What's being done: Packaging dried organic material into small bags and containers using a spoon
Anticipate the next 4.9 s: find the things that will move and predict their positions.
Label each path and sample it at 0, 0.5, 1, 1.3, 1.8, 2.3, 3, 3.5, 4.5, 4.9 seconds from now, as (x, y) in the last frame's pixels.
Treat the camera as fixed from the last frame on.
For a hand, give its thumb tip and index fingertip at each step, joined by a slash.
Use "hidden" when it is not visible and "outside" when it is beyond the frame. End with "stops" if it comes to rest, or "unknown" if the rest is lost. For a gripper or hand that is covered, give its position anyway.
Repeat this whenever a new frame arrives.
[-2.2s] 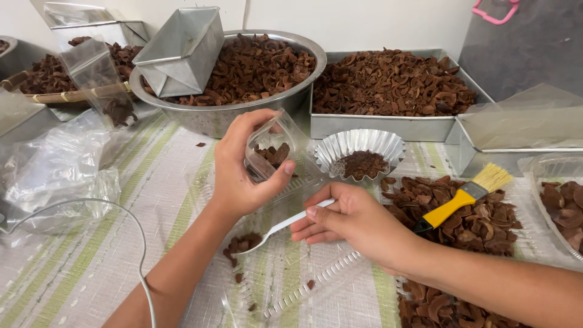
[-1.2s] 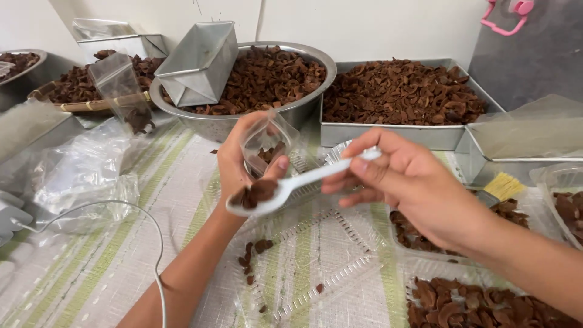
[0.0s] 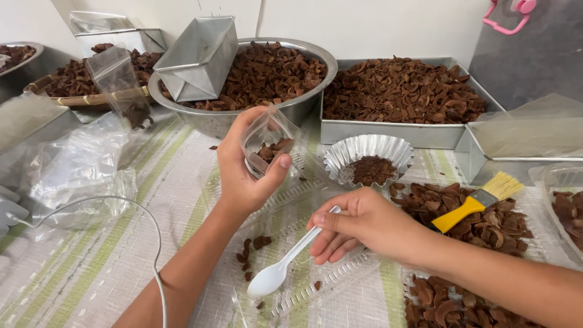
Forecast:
white plastic spoon: (294, 252) (286, 239) (290, 224) (288, 231) (287, 211) (307, 140) (300, 225) (300, 221) (291, 221) (277, 241)
small clear zip bag of brown pieces: (270, 145) (274, 147) (275, 148) (275, 148) (272, 145) (274, 157) (265, 146) (266, 145) stops
left hand: (287, 153)/(274, 115) (290, 156)/(277, 116) (292, 157)/(278, 116) (291, 157)/(279, 116) (288, 154)/(275, 114) (292, 168)/(272, 119) (287, 154)/(268, 111) stops
right hand: (314, 221)/(306, 230) (313, 209)/(300, 222) (317, 205)/(306, 209) (316, 220)/(301, 217) (333, 198)/(312, 193) (372, 132)/(345, 134) (324, 196)/(317, 208) (328, 192)/(319, 202) (320, 207)/(306, 205) (304, 250)/(292, 236)

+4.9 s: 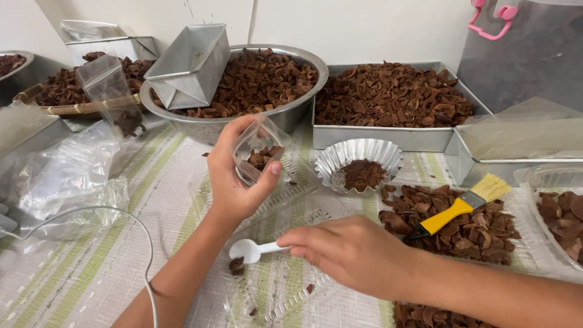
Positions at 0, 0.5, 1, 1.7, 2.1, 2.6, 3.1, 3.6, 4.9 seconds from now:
white plastic spoon: (270, 247) (282, 253) (282, 308) (292, 268) (292, 260) (341, 132) (391, 140) (296, 160) (325, 103)
small clear zip bag of brown pieces: (261, 152) (261, 152) (263, 153) (265, 154) (266, 155) (271, 169) (249, 148) (258, 181) (287, 200)
left hand: (277, 159)/(262, 123) (276, 159)/(262, 122) (278, 159)/(262, 124) (284, 162)/(265, 121) (285, 164)/(265, 120) (295, 184)/(281, 132) (273, 155)/(254, 114) (239, 207)/(268, 129) (273, 153)/(295, 163)
right hand: (297, 255)/(285, 242) (302, 279)/(299, 274) outside/(296, 318) (311, 230)/(294, 244) (308, 210)/(298, 234) (401, 100)/(381, 110) (458, 272)/(425, 237) (283, 231)/(290, 177) (326, 28)/(311, 66)

